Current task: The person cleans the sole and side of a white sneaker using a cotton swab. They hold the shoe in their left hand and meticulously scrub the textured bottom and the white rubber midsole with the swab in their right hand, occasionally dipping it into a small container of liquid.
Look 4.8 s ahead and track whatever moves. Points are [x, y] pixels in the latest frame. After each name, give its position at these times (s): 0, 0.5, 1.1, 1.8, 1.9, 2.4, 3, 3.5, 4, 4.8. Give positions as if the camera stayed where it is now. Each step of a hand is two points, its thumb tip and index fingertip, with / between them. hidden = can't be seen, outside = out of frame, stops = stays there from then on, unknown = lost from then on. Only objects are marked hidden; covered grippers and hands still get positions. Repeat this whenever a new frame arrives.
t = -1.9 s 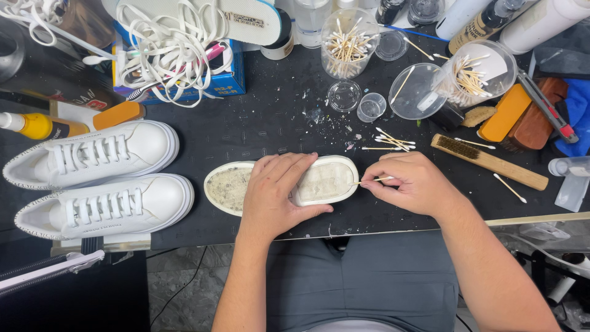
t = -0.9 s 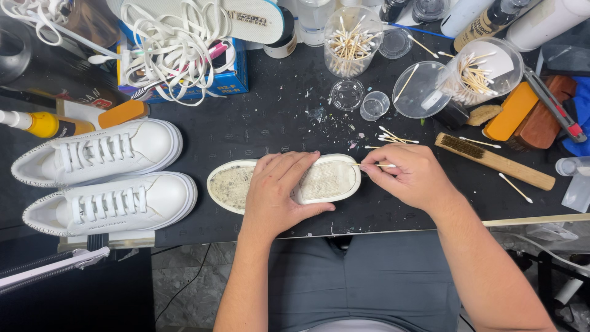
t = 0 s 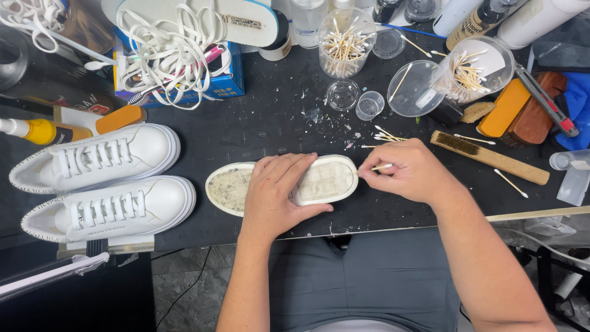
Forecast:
wooden cotton swab: [373, 169] [372, 166] [370, 172] [383, 150] [403, 129] [386, 107] [371, 168] [372, 170] [372, 173] [367, 163]
left hand: [331, 212]/[314, 155] [325, 193]/[314, 156] [318, 179]/[316, 158] [317, 178]/[315, 158] stops
right hand: [364, 175]/[364, 170] [366, 172]/[366, 166] [364, 178]/[364, 172] [390, 154]/[392, 152] [395, 129]/[397, 127] [378, 113]/[380, 110] [370, 175]/[364, 166] [366, 178]/[364, 169] [366, 180]/[364, 173] [366, 169]/[365, 161]

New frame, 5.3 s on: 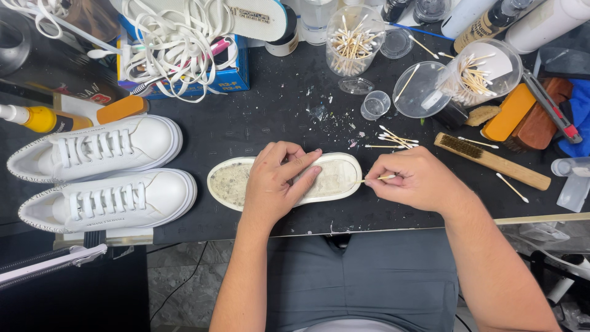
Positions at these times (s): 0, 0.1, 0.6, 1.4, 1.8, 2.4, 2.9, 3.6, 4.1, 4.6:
wooden cotton swab: [375, 179] [375, 171] [377, 179] [373, 187] [378, 178] [374, 165] [376, 168] [396, 112] [389, 108] [359, 162]
right hand: [371, 186]/[373, 181] [374, 179]/[373, 172] [373, 184]/[374, 181] [372, 195]/[373, 191] [377, 185]/[379, 182] [372, 170]/[373, 164] [375, 174]/[373, 166] [395, 114]/[400, 110] [384, 107]/[390, 103] [359, 165]/[359, 156]

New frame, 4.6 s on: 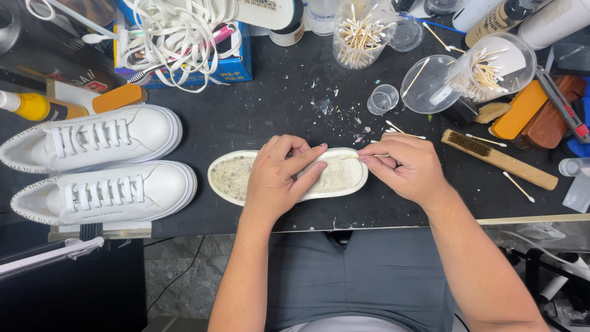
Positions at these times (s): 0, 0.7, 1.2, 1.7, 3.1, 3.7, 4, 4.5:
wooden cotton swab: [365, 156] [370, 157] [362, 155] [369, 162] [374, 167] [372, 183] [375, 182] [387, 137]
right hand: [365, 158]/[365, 150] [368, 162]/[365, 153] [363, 159]/[362, 150] [361, 168]/[359, 161] [370, 172]/[369, 164] [366, 191]/[364, 185] [368, 192]/[366, 186] [415, 39]/[422, 30]

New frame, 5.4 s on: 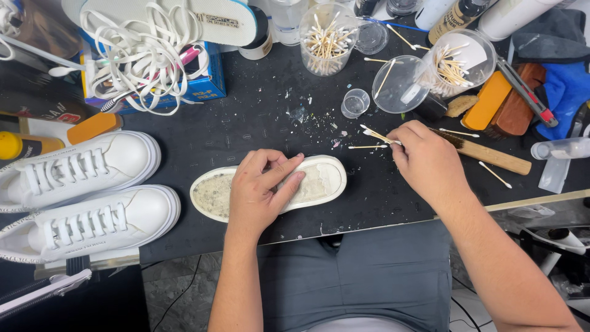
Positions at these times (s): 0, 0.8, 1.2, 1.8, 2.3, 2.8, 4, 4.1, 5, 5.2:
wooden cotton swab: [383, 138] [366, 100] [365, 101] [349, 166] [341, 181] [336, 169] [337, 160] [331, 164] [339, 182] [338, 179]
right hand: [394, 148]/[393, 141] [370, 107]/[371, 101] [371, 106]/[373, 102] [350, 173]/[346, 165] [347, 184]/[342, 177] [349, 180]/[335, 171] [346, 169]/[335, 159] [345, 175]/[335, 165] [351, 189]/[337, 181] [351, 188]/[338, 182]

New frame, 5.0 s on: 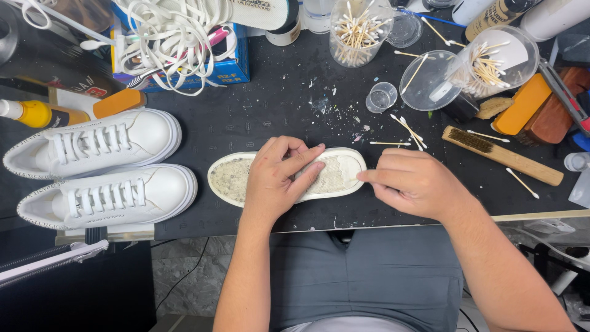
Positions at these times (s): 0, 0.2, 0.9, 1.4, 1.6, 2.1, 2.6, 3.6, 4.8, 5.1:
wooden cotton swab: [361, 177] [361, 174] [389, 98] [366, 179] [364, 170] [365, 179] [361, 175] [362, 182] [379, 187] [382, 184]
right hand: [373, 185]/[360, 175] [373, 184]/[361, 176] [387, 97]/[388, 95] [369, 184]/[366, 174] [368, 180]/[365, 171] [366, 186]/[363, 177] [364, 183]/[362, 175] [367, 187]/[363, 180] [367, 190]/[374, 187] [370, 187]/[378, 185]

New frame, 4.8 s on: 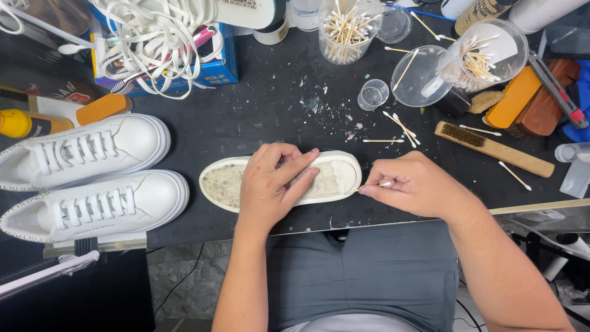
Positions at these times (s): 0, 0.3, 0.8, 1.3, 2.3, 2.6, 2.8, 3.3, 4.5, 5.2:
wooden cotton swab: [375, 186] [378, 183] [379, 181] [370, 184] [377, 168] [369, 160] [371, 159] [373, 157] [386, 91] [370, 175]
left hand: [317, 173]/[316, 152] [317, 171]/[316, 151] [316, 172]/[317, 151] [318, 174]/[318, 153] [318, 177]/[318, 153] [332, 187]/[332, 149] [351, 193]/[334, 150] [345, 175]/[335, 149] [331, 169]/[337, 152] [329, 166]/[335, 150]
right hand: [364, 189]/[370, 186] [366, 186]/[374, 184] [367, 188]/[377, 187] [360, 191]/[368, 188] [373, 169]/[378, 169] [375, 157]/[372, 164] [378, 155]/[374, 164] [375, 158]/[371, 141] [381, 94]/[383, 87] [375, 184]/[371, 173]

